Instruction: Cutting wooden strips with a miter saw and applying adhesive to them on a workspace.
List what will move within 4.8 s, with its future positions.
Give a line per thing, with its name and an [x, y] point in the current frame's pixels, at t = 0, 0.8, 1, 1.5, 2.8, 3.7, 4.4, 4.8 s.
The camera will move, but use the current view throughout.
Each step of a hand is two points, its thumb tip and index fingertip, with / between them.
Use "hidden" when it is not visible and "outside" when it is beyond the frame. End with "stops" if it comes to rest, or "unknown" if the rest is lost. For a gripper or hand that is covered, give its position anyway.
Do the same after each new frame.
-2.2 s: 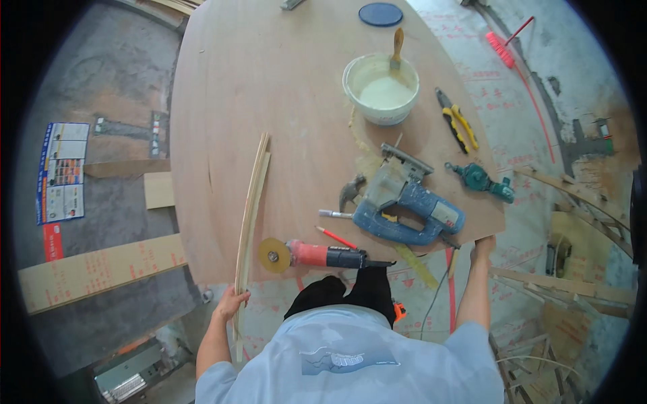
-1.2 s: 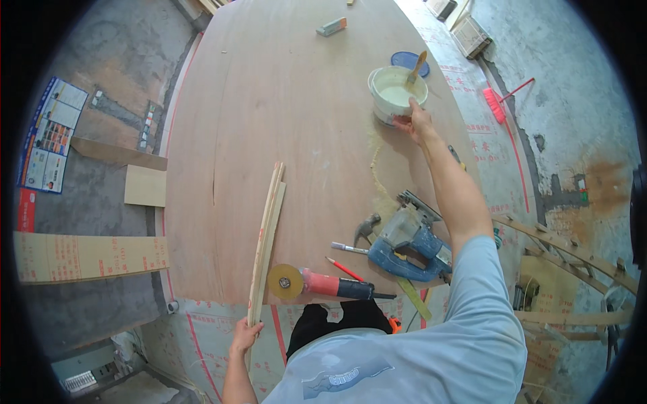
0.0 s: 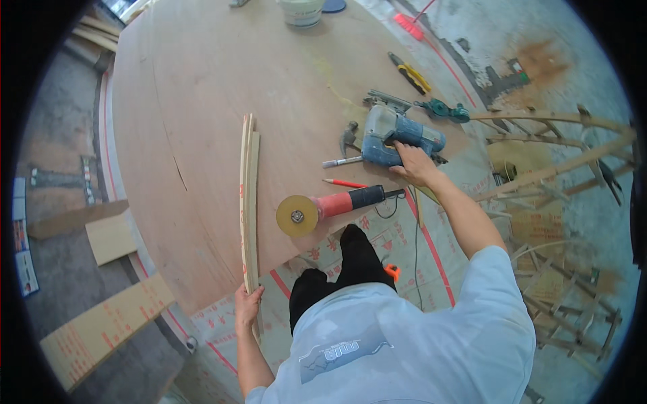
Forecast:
bundle of wooden strips with red print: [249, 217] [256, 233] [250, 237] [228, 276] [205, 261] [202, 256] [199, 261] [188, 254]
blue and grey jigsaw: [398, 134] [424, 149] [420, 165] stops
left hand: [263, 287]/[258, 288] [250, 301]/[245, 297] [246, 303]/[244, 300] [218, 302]/[229, 303] [183, 282]/[187, 278] [178, 275]/[182, 270] [185, 299]/[175, 266] [167, 287]/[164, 258]
right hand: [391, 168]/[395, 143] [415, 174]/[422, 148] [392, 212]/[393, 187] [227, 274]/[227, 278] [218, 251]/[234, 260] [213, 244]/[238, 240] [215, 241]/[236, 238] [206, 250]/[223, 239]

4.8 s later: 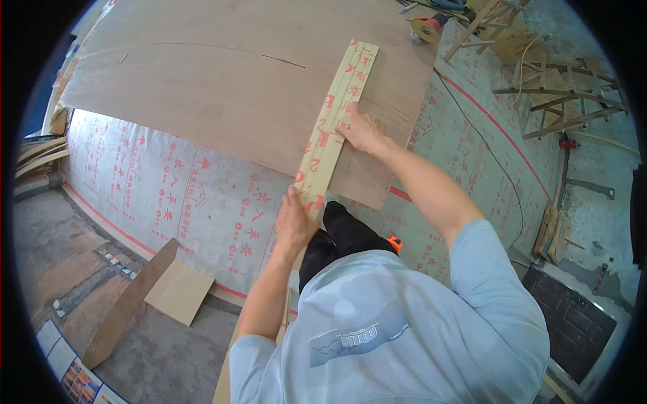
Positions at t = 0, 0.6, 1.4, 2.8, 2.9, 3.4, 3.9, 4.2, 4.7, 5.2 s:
bundle of wooden strips with red print: [322, 151] [314, 165] [305, 178] [302, 52] [299, 52] [299, 56] [281, 62] [246, 148] [303, 177] [314, 173]
left hand: [314, 220]/[291, 187] [295, 226]/[273, 196] [287, 248]/[267, 229] unknown
right hand: [341, 132]/[352, 109] [323, 152]/[312, 145] [317, 167]/[297, 160] [274, 119]/[320, 70] [274, 119]/[318, 71] [283, 123]/[325, 72] [279, 128]/[314, 74] [280, 150]/[269, 114] [314, 169]/[294, 159] [362, 102]/[371, 87]

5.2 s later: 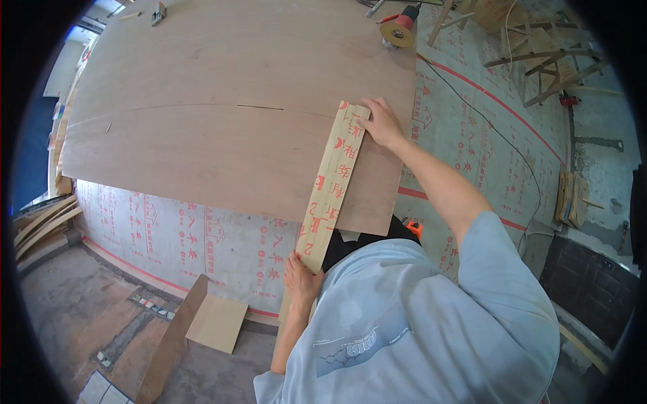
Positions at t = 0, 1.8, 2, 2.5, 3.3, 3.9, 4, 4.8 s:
bundle of wooden strips with red print: [327, 202] [333, 206] [335, 208] [336, 205] [335, 205] [333, 209] [333, 208] [304, 199]
left hand: [317, 271]/[294, 251] [316, 260]/[316, 264] [317, 260]/[317, 264] [319, 259]/[319, 264] [318, 257]/[318, 256] [339, 254]/[309, 236] [337, 254]/[309, 236] [312, 246]/[285, 227]
right hand: [358, 121]/[363, 103] [347, 121]/[355, 102] [347, 120]/[356, 102] [355, 120]/[356, 105] [345, 107]/[348, 112] [344, 112]/[349, 110] [345, 116]/[348, 110] [316, 206]/[290, 190]

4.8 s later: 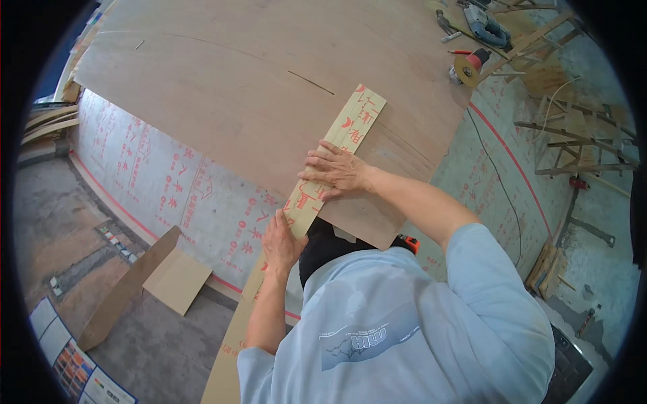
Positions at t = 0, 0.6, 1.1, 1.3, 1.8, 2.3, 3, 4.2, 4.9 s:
bundle of wooden strips with red print: [311, 189] [310, 186] [320, 188] [325, 191] [322, 192] [317, 188] [316, 188] [303, 180] [292, 173]
left hand: [302, 237]/[282, 210] [302, 234]/[281, 207] [307, 234]/[290, 208] [311, 239]/[292, 206] [301, 257]/[288, 225] [300, 255]/[287, 225] [298, 255]/[283, 223] [282, 255]/[274, 226] [270, 252]/[261, 221]
right hand: [321, 200]/[301, 176] [322, 174]/[328, 147] [334, 133]/[375, 139] [341, 134]/[381, 137] [339, 133]/[366, 116] [330, 132]/[356, 110] [328, 130]/[351, 109] [315, 126]/[337, 104] [301, 120]/[325, 99]

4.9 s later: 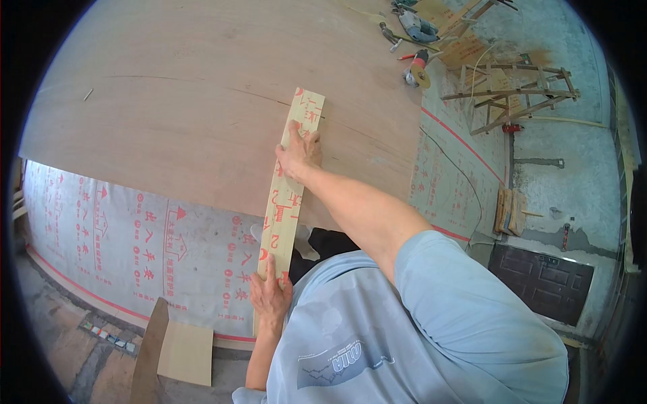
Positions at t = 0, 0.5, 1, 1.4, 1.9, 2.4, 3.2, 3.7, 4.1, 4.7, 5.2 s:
bundle of wooden strips with red print: [285, 200] [279, 201] [276, 200] [272, 198] [268, 198] [268, 198] [255, 198] [294, 206] [312, 208] [313, 199] [312, 198]
left hand: [284, 283]/[269, 255] [277, 282]/[262, 254] [274, 283]/[259, 254] [271, 284]/[257, 256] [268, 287]/[253, 258] [266, 288]/[251, 259] [259, 288]/[242, 259] [280, 293]/[267, 268] [302, 288]/[291, 263] stops
right hand: [280, 148]/[296, 123] [274, 146]/[290, 121] [275, 161]/[282, 129] [283, 160]/[263, 160] [291, 161]/[286, 157] [294, 162]/[287, 154] [264, 162]/[251, 161] [307, 181]/[290, 173] [335, 185]/[326, 170] [325, 159]/[338, 177] [316, 157]/[327, 166]

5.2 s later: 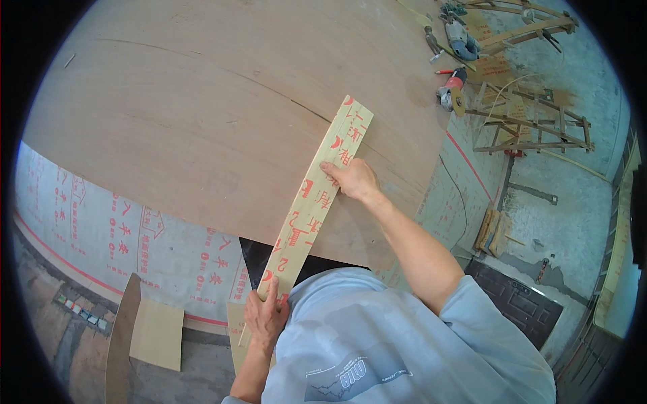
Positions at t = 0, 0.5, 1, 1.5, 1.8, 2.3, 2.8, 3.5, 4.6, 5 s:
bundle of wooden strips with red print: [309, 210] [302, 207] [289, 202] [283, 201] [270, 199] [256, 199] [314, 214] [314, 215] [306, 209] [302, 207]
left hand: [282, 303]/[274, 278] [278, 302]/[269, 277] [269, 301]/[259, 274] [264, 300]/[253, 274] [256, 299]/[243, 271] [254, 303]/[233, 271] [288, 297]/[280, 268] [290, 298]/[285, 270] [284, 299]/[277, 272] [281, 297]/[272, 271]
right hand: [323, 165]/[332, 174] [312, 162]/[324, 171] [298, 156]/[312, 165] [291, 150]/[308, 165] [276, 143]/[294, 156] [276, 152]/[284, 149] [344, 174]/[352, 177] [331, 168]/[334, 178] [318, 165]/[327, 178] [312, 162]/[331, 184]

